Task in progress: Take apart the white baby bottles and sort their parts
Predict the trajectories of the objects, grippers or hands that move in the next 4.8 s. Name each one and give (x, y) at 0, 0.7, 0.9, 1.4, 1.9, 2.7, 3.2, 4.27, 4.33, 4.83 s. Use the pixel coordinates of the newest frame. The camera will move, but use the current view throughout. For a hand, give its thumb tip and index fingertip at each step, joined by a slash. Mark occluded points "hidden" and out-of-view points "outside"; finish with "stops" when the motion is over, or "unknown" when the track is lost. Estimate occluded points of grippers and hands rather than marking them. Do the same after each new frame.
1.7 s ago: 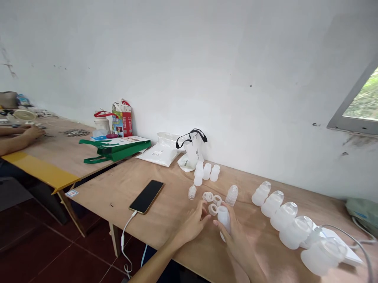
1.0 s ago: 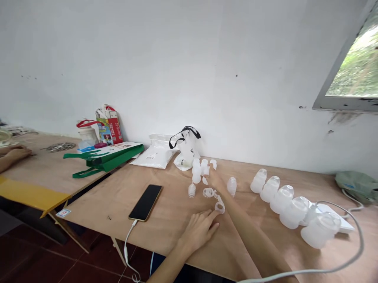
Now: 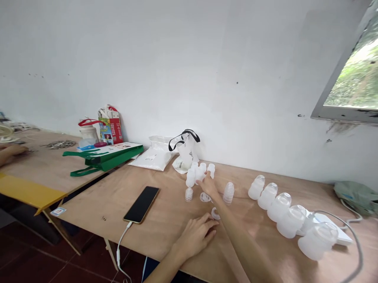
white baby bottle body: (255, 189) (255, 189) (253, 192) (244, 177) (237, 205) (221, 236) (219, 229) (222, 231) (225, 227) (253, 220)
white screw ring: (259, 183) (258, 181) (258, 180) (258, 179) (244, 204) (214, 216) (211, 218) (213, 221) (217, 217) (251, 200)
clear bottle cap: (260, 179) (262, 179) (263, 179) (265, 179) (250, 205) (212, 210) (206, 214) (171, 187) (170, 186) (219, 183)
clear silicone nipple: hidden hidden hidden hidden hidden hidden hidden (210, 215) (213, 213) (249, 192)
white screw ring: (220, 205) (220, 205) (220, 205) (220, 205) (215, 197) stops
white screw ring: (214, 199) (214, 199) (214, 199) (214, 199) (211, 189) stops
left hand: (215, 232)/(220, 225) (214, 234)/(218, 221) (214, 234)/(217, 220) (216, 229)/(221, 223) (206, 214)/(221, 203) (217, 222)/(216, 206) (212, 215)/(205, 220) (173, 182)/(173, 188) (170, 181)/(170, 185) (223, 185)/(220, 186)
right hand: (197, 179)/(199, 174) (252, 177)/(251, 170) (258, 181)/(256, 178) (252, 179)/(262, 167) (240, 209)/(252, 192) (216, 219)/(210, 211) (210, 230)/(206, 218) (213, 229)/(212, 219) (216, 227)/(215, 219) (248, 205)/(246, 205)

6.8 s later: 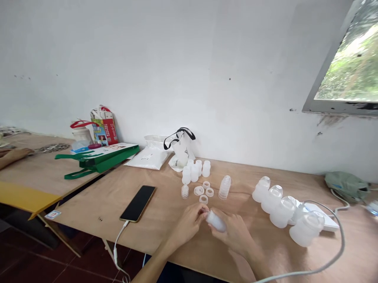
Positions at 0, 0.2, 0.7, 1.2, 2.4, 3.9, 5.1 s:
white baby bottle body: (217, 222) (211, 223) (220, 233) (219, 225) stops
clear silicone nipple: (207, 213) (202, 212) (196, 206) (181, 175) (185, 187) stops
left hand: (208, 213)/(210, 217) (203, 210)/(204, 216) (197, 205)/(199, 210) (186, 176)/(182, 175) (186, 183)/(185, 180) (188, 184)/(187, 181) (187, 186)/(186, 183)
right hand: (213, 225)/(211, 222) (209, 226)/(205, 220) (210, 230)/(203, 220) (211, 221)/(207, 214) (210, 221)/(207, 216) (209, 221)/(207, 217) (209, 222)/(207, 220)

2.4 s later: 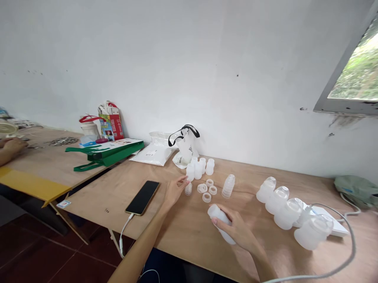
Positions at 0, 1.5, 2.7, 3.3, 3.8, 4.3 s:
left hand: (189, 180)/(188, 177) (191, 181)/(191, 178) (191, 182)/(190, 180) (190, 183)/(190, 181) (192, 185)/(190, 178) (215, 217)/(222, 213)

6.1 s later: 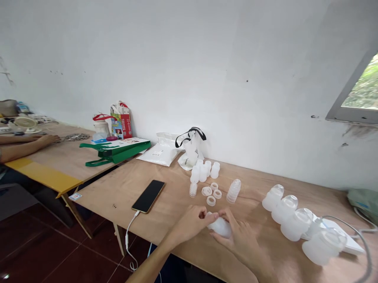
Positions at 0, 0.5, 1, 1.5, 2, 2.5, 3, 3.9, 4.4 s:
white baby bottle body: (221, 227) (226, 198) (213, 172) (211, 175) stops
white baby bottle body: (272, 200) (272, 200) (272, 200) (272, 200) (270, 201) (247, 210) (223, 215) (216, 228) (221, 227)
white screw ring: (210, 219) (202, 208) (204, 200) stops
white screw ring: (276, 193) (276, 193) (276, 193) (276, 193) (265, 200) (254, 205) (225, 214) (212, 219) (217, 219)
clear bottle cap: (279, 189) (279, 189) (279, 189) (279, 189) (268, 197) (257, 204) (226, 212) (210, 214) (213, 214)
left hand: (217, 213)/(203, 225) (203, 214)/(205, 203) (204, 214)/(205, 207) (206, 216)/(208, 212) (206, 215)/(208, 213) (208, 213)/(209, 212) (220, 220)/(213, 226) (223, 218)/(212, 216) (222, 223)/(219, 214)
right hand: (214, 230)/(218, 221) (225, 198)/(228, 192) (213, 173)/(213, 167) (216, 169)/(215, 164) (270, 188)/(273, 187) (250, 205)/(252, 192) unknown

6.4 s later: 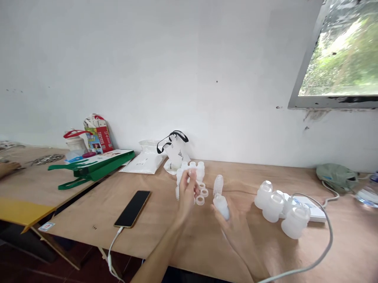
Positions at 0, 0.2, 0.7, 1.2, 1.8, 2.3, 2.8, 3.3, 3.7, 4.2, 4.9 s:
white baby bottle body: (222, 209) (228, 207) (237, 205) (219, 215) (207, 226) (209, 232) (213, 227) stops
white screw ring: (220, 202) (225, 197) (234, 196) (215, 210) (203, 221) (201, 221) (207, 214) stops
clear bottle cap: (192, 172) (206, 170) (218, 178) stops
clear silicone nipple: (218, 197) (224, 192) (232, 189) (211, 207) (198, 217) (194, 214) (176, 173) (179, 184) (178, 185) stops
left hand: (198, 173)/(200, 178) (207, 166)/(206, 166) (222, 182)/(217, 176) (212, 212)/(215, 211) (198, 219)/(198, 221) (192, 215)/(194, 214) (178, 174)/(179, 176) (178, 184)/(182, 185) (179, 184)/(180, 180) (178, 183)/(179, 185) (179, 183)/(180, 185)
right hand: (215, 205)/(215, 203) (219, 199)/(221, 205) (226, 198)/(232, 206) (214, 217)/(214, 217) (205, 228)/(206, 226) (197, 231)/(199, 228) (202, 222)/(206, 225) (204, 222)/(209, 223) (202, 225)/(207, 226) (202, 224)/(206, 224) (203, 224)/(209, 225)

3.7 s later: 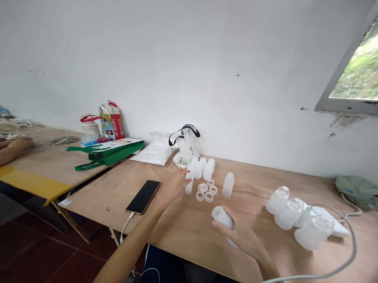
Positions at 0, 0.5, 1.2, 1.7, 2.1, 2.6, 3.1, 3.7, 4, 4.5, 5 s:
white baby bottle body: (226, 226) (226, 226) (227, 225) (226, 226) (225, 226) (225, 225) (225, 225) (221, 226) (214, 225) (238, 195) (225, 168)
white screw ring: (218, 213) (219, 213) (219, 212) (218, 212) (217, 213) (217, 213) (217, 213) (212, 216) (207, 219) (200, 205) (200, 202)
left hand: (190, 178)/(191, 174) (189, 177)/(190, 179) (190, 177)/(190, 179) (189, 179)/(189, 179) (189, 182)/(189, 179) (189, 181)/(189, 178) (188, 182)/(188, 179) (217, 225)/(217, 217) (212, 211)/(203, 220) (199, 208)/(204, 200) (198, 209)/(197, 210)
right hand: (214, 221)/(218, 223) (214, 221)/(217, 221) (216, 221)/(221, 222) (215, 221)/(219, 222) (213, 221)/(219, 223) (213, 221)/(220, 224) (214, 222)/(220, 224) (210, 225)/(212, 203) (207, 226)/(209, 203) (237, 189)/(243, 186) (227, 160)/(231, 160)

